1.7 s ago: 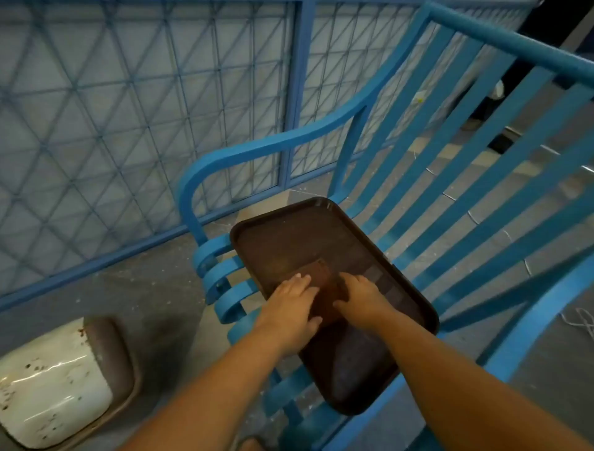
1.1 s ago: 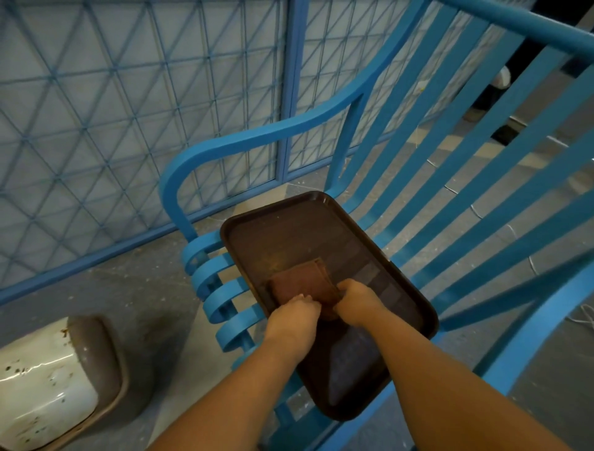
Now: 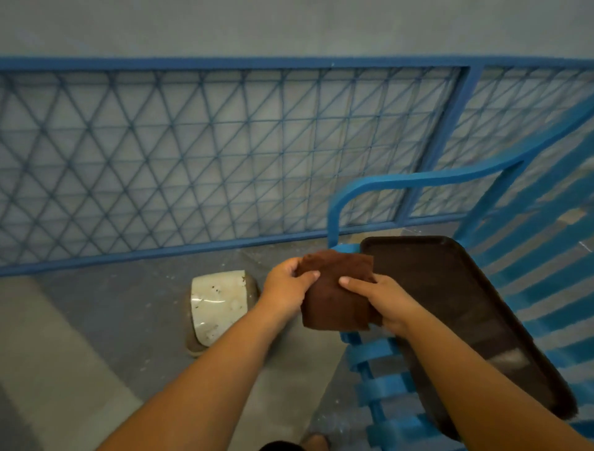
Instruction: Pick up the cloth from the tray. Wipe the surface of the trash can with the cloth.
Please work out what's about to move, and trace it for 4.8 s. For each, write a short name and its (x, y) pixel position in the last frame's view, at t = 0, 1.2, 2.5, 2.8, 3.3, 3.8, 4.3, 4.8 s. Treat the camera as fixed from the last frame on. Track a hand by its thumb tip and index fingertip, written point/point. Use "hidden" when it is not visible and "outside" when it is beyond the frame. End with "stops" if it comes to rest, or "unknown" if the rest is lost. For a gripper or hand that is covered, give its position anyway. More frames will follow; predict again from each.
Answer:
brown cloth: (335, 292) (274, 287) (254, 287) (251, 291) (266, 296) (229, 276) (234, 280) (222, 281)
left hand: (318, 274)/(321, 265) (188, 303)/(168, 291) (217, 306)/(204, 276) (217, 307)/(204, 277) (209, 311)/(179, 285) (200, 307)/(188, 282) stops
right hand: (339, 281)/(338, 278) (275, 281)/(291, 276) (253, 286)/(251, 282) (247, 302)/(247, 291) (269, 289)/(267, 287) (226, 287)/(225, 265) (239, 296)/(229, 273) (228, 297)/(213, 277)

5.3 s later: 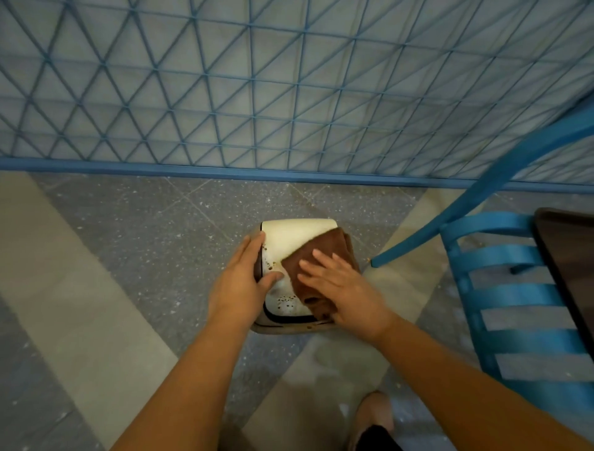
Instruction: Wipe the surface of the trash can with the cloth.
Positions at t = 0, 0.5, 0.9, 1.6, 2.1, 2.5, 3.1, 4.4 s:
brown cloth: (318, 263) (334, 233) (332, 255) (376, 267) (368, 263) (357, 311) (357, 282) (343, 308)
small brown trash can with white swing lid: (299, 273) (303, 274) (301, 275) (319, 271) (304, 272) (301, 279) (300, 279) (293, 277)
left hand: (277, 270)/(261, 230) (303, 262)/(280, 218) (301, 269)/(287, 218) (311, 273)/(281, 217) (283, 299)/(268, 265) (257, 245)/(263, 247) (327, 313)/(357, 249) (334, 298)/(343, 230)
right hand: (327, 306)/(300, 273) (335, 246)/(330, 219) (334, 293)/(315, 259) (383, 273)/(380, 255) (363, 260)/(355, 259) (352, 305)/(341, 309) (354, 284)/(348, 268) (348, 309)/(344, 316)

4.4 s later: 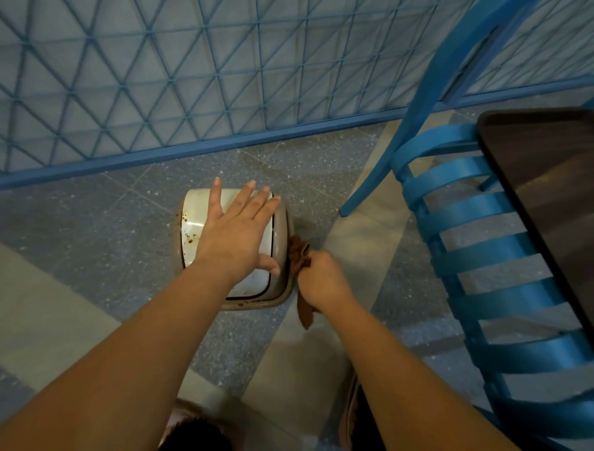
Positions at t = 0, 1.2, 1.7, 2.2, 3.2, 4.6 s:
brown cloth: (300, 266) (298, 249) (298, 268) (302, 243) (280, 315) (283, 266)
left hand: (285, 259)/(278, 185) (285, 259)/(277, 184) (286, 259)/(276, 185) (285, 259)/(275, 184) (286, 256)/(272, 182) (217, 244)/(191, 193)
right hand: (305, 266)/(301, 274) (295, 222)/(288, 233) (293, 247)/(294, 258) (284, 203)/(290, 227) (290, 286)/(287, 297) (290, 259)/(289, 245)

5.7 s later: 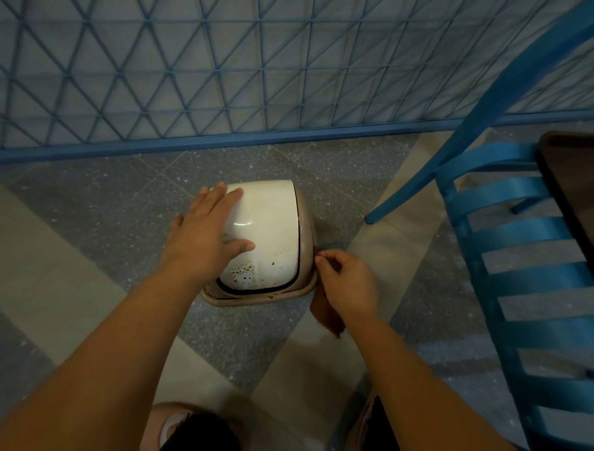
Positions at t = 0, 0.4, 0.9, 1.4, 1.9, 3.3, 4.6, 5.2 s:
brown cloth: (325, 307) (325, 310) (316, 313) (280, 323) (326, 294) (320, 301) (294, 253) (326, 279)
small brown trash can with white swing lid: (260, 242) (259, 241) (253, 246) (255, 248) (266, 248) (277, 246) stops
left hand: (251, 241)/(236, 185) (250, 240)/(234, 183) (243, 238)/(225, 186) (242, 247)/(223, 192) (247, 223)/(231, 187) (281, 221)/(284, 179) (268, 211)/(283, 181) (269, 206)/(283, 177)
right hand: (321, 254)/(317, 252) (321, 257)/(314, 253) (339, 277)/(336, 268) (303, 284)/(308, 287) (333, 250)/(339, 249) (320, 275)/(312, 265) (302, 242)/(299, 228) (341, 253)/(338, 236)

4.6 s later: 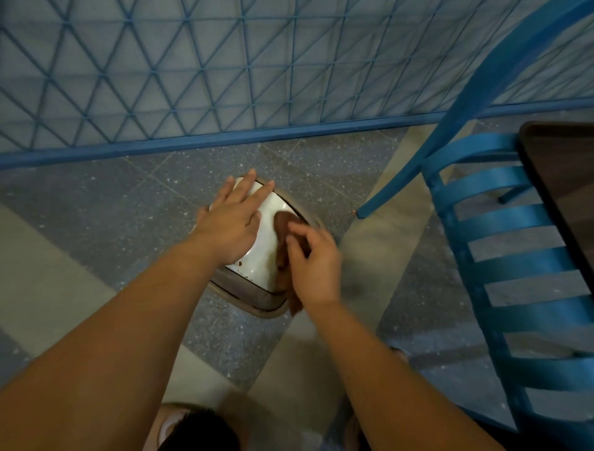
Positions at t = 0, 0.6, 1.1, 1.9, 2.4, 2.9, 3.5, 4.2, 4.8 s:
brown cloth: (284, 249) (317, 274) (311, 278) (302, 302) (300, 323) (297, 316) (301, 325) (292, 319) (284, 303)
left hand: (257, 209)/(271, 178) (258, 204)/(271, 174) (259, 209)/(270, 178) (259, 210)/(270, 177) (255, 193)/(253, 155) (255, 284)/(216, 203) (254, 286)/(223, 201) (260, 278)/(207, 207) (254, 281)/(198, 218)
right hand: (292, 238)/(289, 225) (331, 248)/(328, 231) (328, 254)/(324, 239) (309, 287)/(301, 271) (313, 289)/(311, 271) (303, 291)/(305, 271) (308, 307)/(300, 292) (304, 287)/(305, 271) (290, 263)/(290, 254)

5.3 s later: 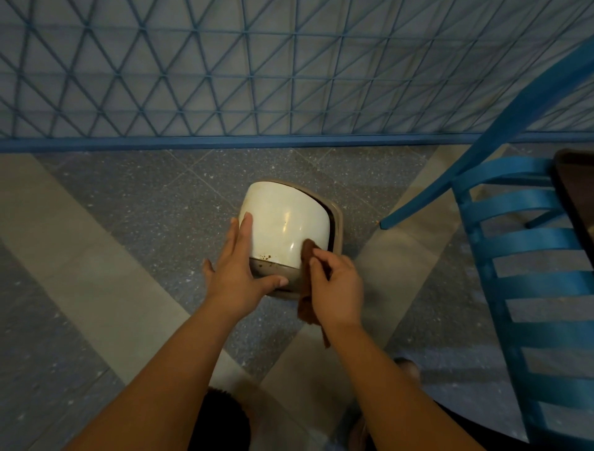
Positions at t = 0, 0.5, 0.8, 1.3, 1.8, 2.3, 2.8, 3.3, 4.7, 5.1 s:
brown cloth: (307, 285) (325, 299) (330, 283) (360, 321) (332, 282) (318, 302) (322, 283) (316, 269) (277, 238) (319, 329)
left hand: (285, 277)/(245, 209) (285, 277)/(245, 210) (284, 272)/(249, 208) (279, 232)/(265, 195) (285, 230)/(261, 190) (285, 232)/(262, 192) (251, 260)/(250, 221) (278, 267)/(249, 224) (271, 267)/(248, 223) (256, 223)/(243, 190)
right hand: (315, 257)/(314, 245) (334, 262)/(327, 259) (334, 235)/(327, 245) (375, 284)/(368, 276) (337, 251)/(333, 245) (323, 260)/(313, 255) (327, 255)/(322, 239) (322, 261)/(323, 240) (279, 239)/(268, 227) (330, 287)/(327, 270)

